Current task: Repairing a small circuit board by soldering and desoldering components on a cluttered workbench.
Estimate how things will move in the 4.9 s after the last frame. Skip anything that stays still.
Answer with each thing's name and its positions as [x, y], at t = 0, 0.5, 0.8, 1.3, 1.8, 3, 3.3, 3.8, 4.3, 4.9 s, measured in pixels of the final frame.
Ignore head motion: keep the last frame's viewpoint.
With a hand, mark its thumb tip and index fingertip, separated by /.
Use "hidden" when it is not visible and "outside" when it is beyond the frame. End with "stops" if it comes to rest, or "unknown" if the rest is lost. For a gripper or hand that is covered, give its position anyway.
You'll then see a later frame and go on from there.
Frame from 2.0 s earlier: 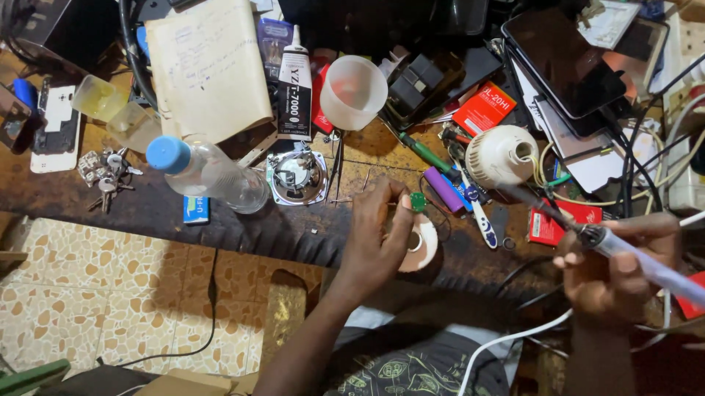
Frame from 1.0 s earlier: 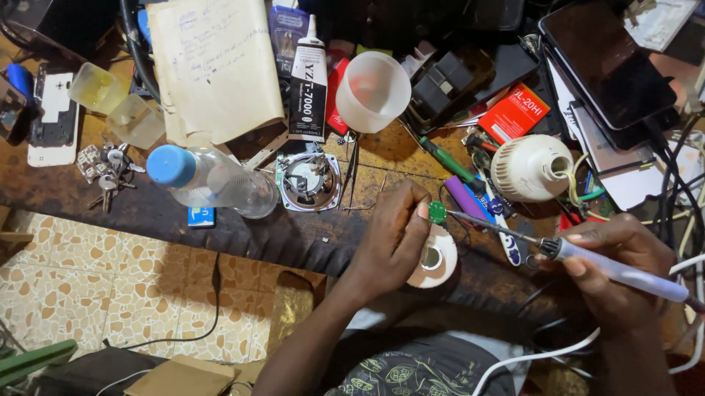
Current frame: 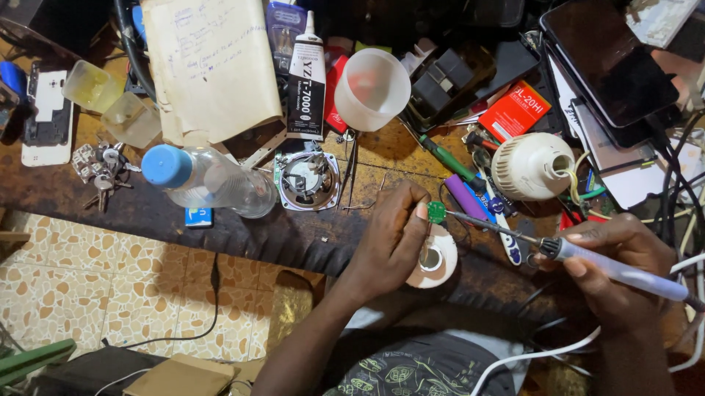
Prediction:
soldering iron with pale purple handle: [575, 254] [574, 257] [572, 257] [573, 257] [573, 257] [572, 252] [578, 246] [641, 273] [614, 327] [600, 316]
small round green circuit board: [435, 212] [436, 212] [435, 211] [435, 211] [435, 212] [436, 212] [435, 210] [443, 227] [433, 247] [433, 256]
white plastic bulb housing: [431, 259] [431, 259] [430, 258] [430, 258] [431, 258] [430, 258] [428, 258] [421, 244] [413, 238] [409, 238]
left hand: [423, 208]/[423, 220] [422, 207]/[424, 219] [422, 207]/[424, 219] [422, 207]/[422, 219] [422, 206]/[424, 219] [422, 207]/[424, 219] [422, 206]/[425, 218] [422, 229]/[425, 237] [427, 271]/[428, 268] [421, 263]/[421, 269]
right hand: [569, 261]/[580, 241] [569, 264]/[579, 245] [568, 264]/[578, 247] [569, 263]/[579, 247] [568, 263]/[579, 245] [568, 262]/[585, 243] [584, 255]/[597, 234] [645, 305]/[672, 266] [636, 378]/[641, 336] [588, 338]/[606, 325]

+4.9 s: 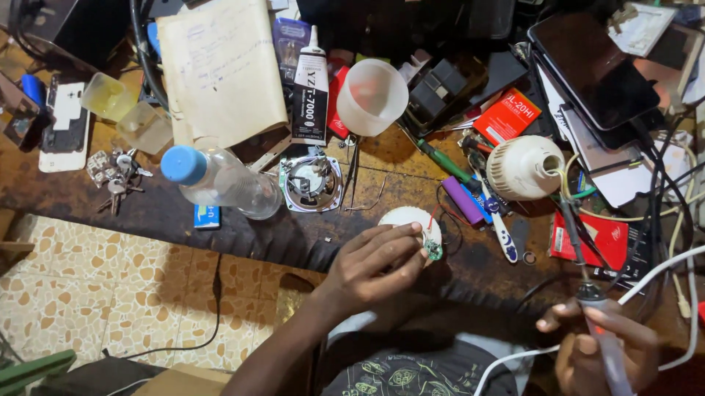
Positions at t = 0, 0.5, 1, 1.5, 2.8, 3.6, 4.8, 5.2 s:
soldering iron with pale purple handle: [595, 308] [591, 296] [598, 297] [604, 303] [458, 317] [429, 338] [418, 330] [416, 331]
small round green circuit board: [433, 251] [424, 244] [424, 242] [422, 246] [440, 226] stops
white plastic bulb housing: [410, 235] [401, 232] [401, 230] [402, 230] [399, 222] stops
left hand: [422, 255]/[421, 261] [405, 255]/[408, 257] [407, 253]/[404, 260] [398, 256]/[404, 253] [479, 372]/[480, 363] [423, 360]/[419, 374] [411, 342]/[408, 357] [413, 345]/[404, 355]
right hand: [584, 329]/[601, 317] [582, 326]/[595, 304] [581, 339]/[606, 304] [618, 355]/[615, 319] outside/[463, 340] [540, 279]/[544, 266] [485, 273]/[489, 275] [487, 266]/[490, 266]

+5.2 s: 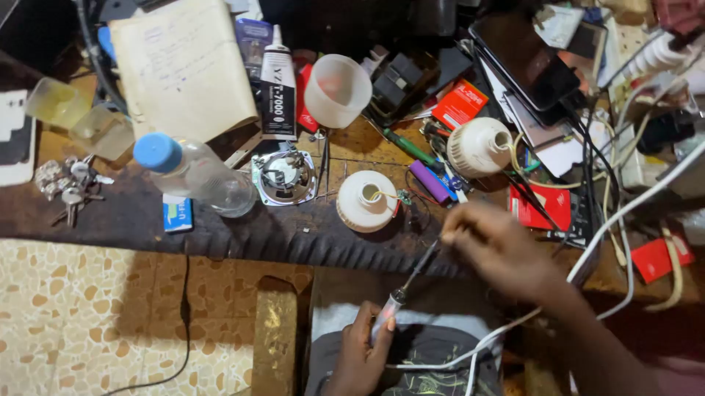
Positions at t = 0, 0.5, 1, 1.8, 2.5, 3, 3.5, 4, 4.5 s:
soldering iron with pale purple handle: [393, 305] [393, 303] [391, 305] [397, 307] [396, 312] [478, 284] [551, 270] [571, 129] [556, 194]
small round green circuit board: [404, 197] [404, 197] [404, 197] [404, 197] [404, 197] [404, 197] [404, 197] [404, 197] [390, 180]
left hand: [392, 318]/[385, 329] [392, 320]/[394, 309] [393, 318]/[394, 300] [385, 313]/[388, 335] [385, 320]/[389, 345] [484, 308]/[484, 310] [597, 333]/[590, 302] [413, 214]/[401, 169] [390, 179]/[378, 163]
right hand: [450, 229]/[453, 229] [451, 232]/[454, 232] [459, 228]/[462, 228] [448, 241]/[452, 241] [467, 235]/[467, 224] unknown

